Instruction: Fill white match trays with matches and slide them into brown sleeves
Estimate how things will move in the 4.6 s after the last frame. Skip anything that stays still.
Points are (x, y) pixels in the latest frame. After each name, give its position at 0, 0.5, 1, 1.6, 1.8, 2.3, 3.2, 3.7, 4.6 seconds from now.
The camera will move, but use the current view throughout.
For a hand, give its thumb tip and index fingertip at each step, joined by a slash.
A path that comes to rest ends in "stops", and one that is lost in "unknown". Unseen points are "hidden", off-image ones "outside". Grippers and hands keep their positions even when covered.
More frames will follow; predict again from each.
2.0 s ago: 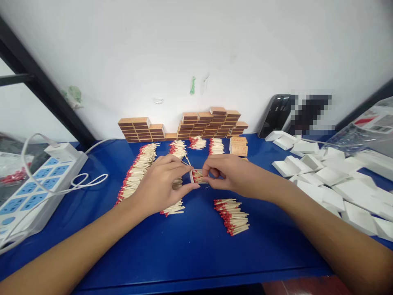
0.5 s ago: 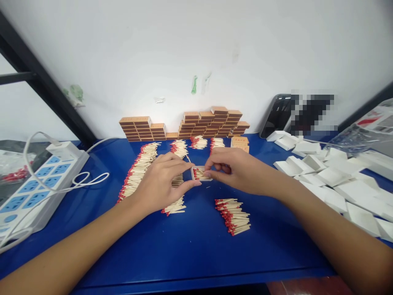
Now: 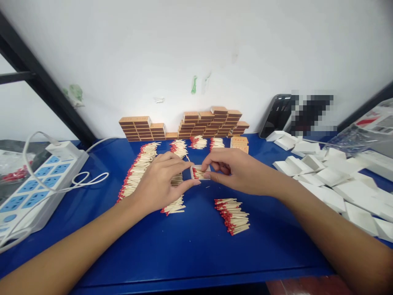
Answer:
right hand: (207, 175)/(205, 175) (205, 172)/(211, 176) (203, 174)/(210, 177) (203, 173)/(210, 178) (202, 174)/(208, 178) (204, 169)/(205, 165) (230, 208)/(231, 199) (220, 181)/(228, 183) (222, 177)/(228, 179)

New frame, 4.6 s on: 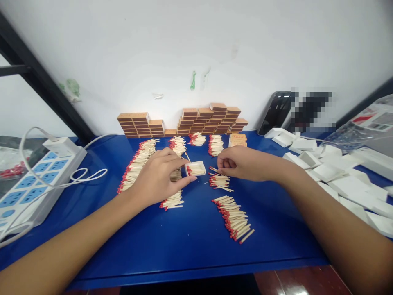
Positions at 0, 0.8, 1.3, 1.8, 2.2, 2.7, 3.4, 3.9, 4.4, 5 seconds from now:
small bunch of red-tipped matches: (216, 170) (214, 166) (214, 166) (214, 166) (213, 166) (212, 161) (210, 159) (202, 163) (197, 166) (198, 170)

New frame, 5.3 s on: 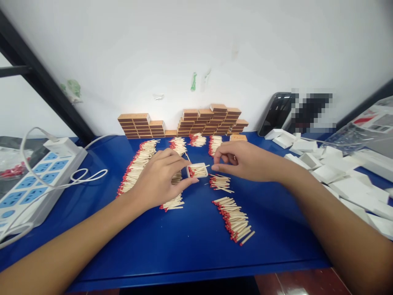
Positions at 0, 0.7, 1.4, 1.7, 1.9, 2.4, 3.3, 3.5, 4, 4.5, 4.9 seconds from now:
small bunch of red-tipped matches: hidden (215, 173) (216, 173) (217, 173) (216, 169) (214, 167) (209, 164) stops
left hand: (198, 180)/(193, 166) (198, 180)/(192, 167) (198, 181)/(191, 168) (197, 181)/(192, 168) (198, 181)/(192, 168) (197, 178)/(190, 166) (195, 173)/(188, 163) (195, 174)/(188, 164) (196, 178)/(191, 166) (194, 173)/(188, 162) (194, 174)/(188, 162)
right hand: (212, 167)/(220, 168) (219, 178)/(227, 178) (219, 178)/(225, 179) (218, 178)/(226, 178) (215, 174)/(223, 177) (215, 170)/(223, 173) (211, 164)/(212, 166) (205, 169)/(208, 170) (205, 160)/(210, 164) (214, 163)/(217, 165) (209, 167)/(214, 170)

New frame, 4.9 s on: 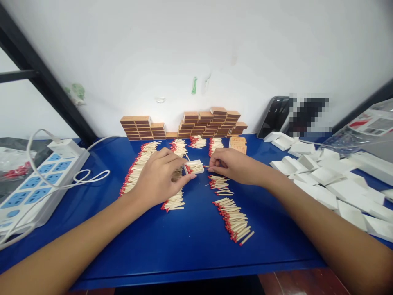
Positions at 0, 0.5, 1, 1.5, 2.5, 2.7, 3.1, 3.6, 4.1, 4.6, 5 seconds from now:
small bunch of red-tipped matches: (208, 167) (209, 168) (210, 159) (196, 170) hidden hidden hidden hidden hidden hidden hidden
small bunch of red-tipped matches: hidden hidden hidden hidden (214, 177) (213, 177) (213, 175) (214, 173) (215, 172) (215, 168) (215, 167)
right hand: (209, 169)/(214, 172) (211, 165)/(214, 169) (212, 157)/(217, 163) (202, 167)/(203, 169) (213, 177)/(218, 178) (212, 175)/(218, 176) (212, 170)/(218, 173) (220, 175)/(227, 177) (221, 173)/(229, 177) (224, 172)/(214, 166) (218, 161)/(216, 161)

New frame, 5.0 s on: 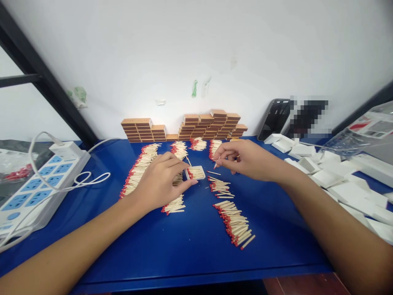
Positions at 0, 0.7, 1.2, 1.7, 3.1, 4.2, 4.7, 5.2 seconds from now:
right hand: (219, 164)/(216, 163) (215, 177)/(218, 172) (213, 176)/(217, 174) (217, 176)/(217, 178) (224, 183)/(225, 183) (226, 177)/(226, 180) (221, 178)/(221, 180) (216, 165)/(221, 171)

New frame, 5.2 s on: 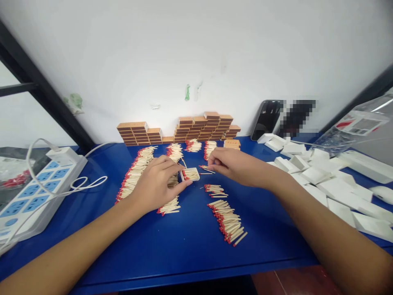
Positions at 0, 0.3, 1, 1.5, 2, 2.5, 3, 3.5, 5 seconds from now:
white match tray: (190, 175) (195, 178) (194, 176) (193, 174) (190, 170) (191, 171) (193, 177) (194, 181) (194, 184)
small bunch of red-tipped matches: (206, 169) (195, 175) (195, 173) hidden hidden hidden hidden hidden hidden
small bunch of red-tipped matches: hidden hidden hidden (206, 173) (207, 172) (208, 174) (203, 172) (196, 177) (194, 180)
left hand: (191, 181)/(186, 172) (194, 187)/(191, 175) (194, 184)/(191, 172) (194, 182)/(189, 170) (191, 179)/(185, 167) (191, 179)/(185, 169) (193, 184)/(189, 173) (195, 190)/(191, 177) (194, 191)/(189, 182)
right hand: (209, 166)/(215, 171) (198, 172)/(202, 176) (200, 170)/(201, 173) (199, 165)/(201, 168) (215, 189)/(220, 188) (215, 184)/(220, 184) (205, 172)/(212, 175) (199, 178)/(199, 179) (199, 176)/(203, 179)

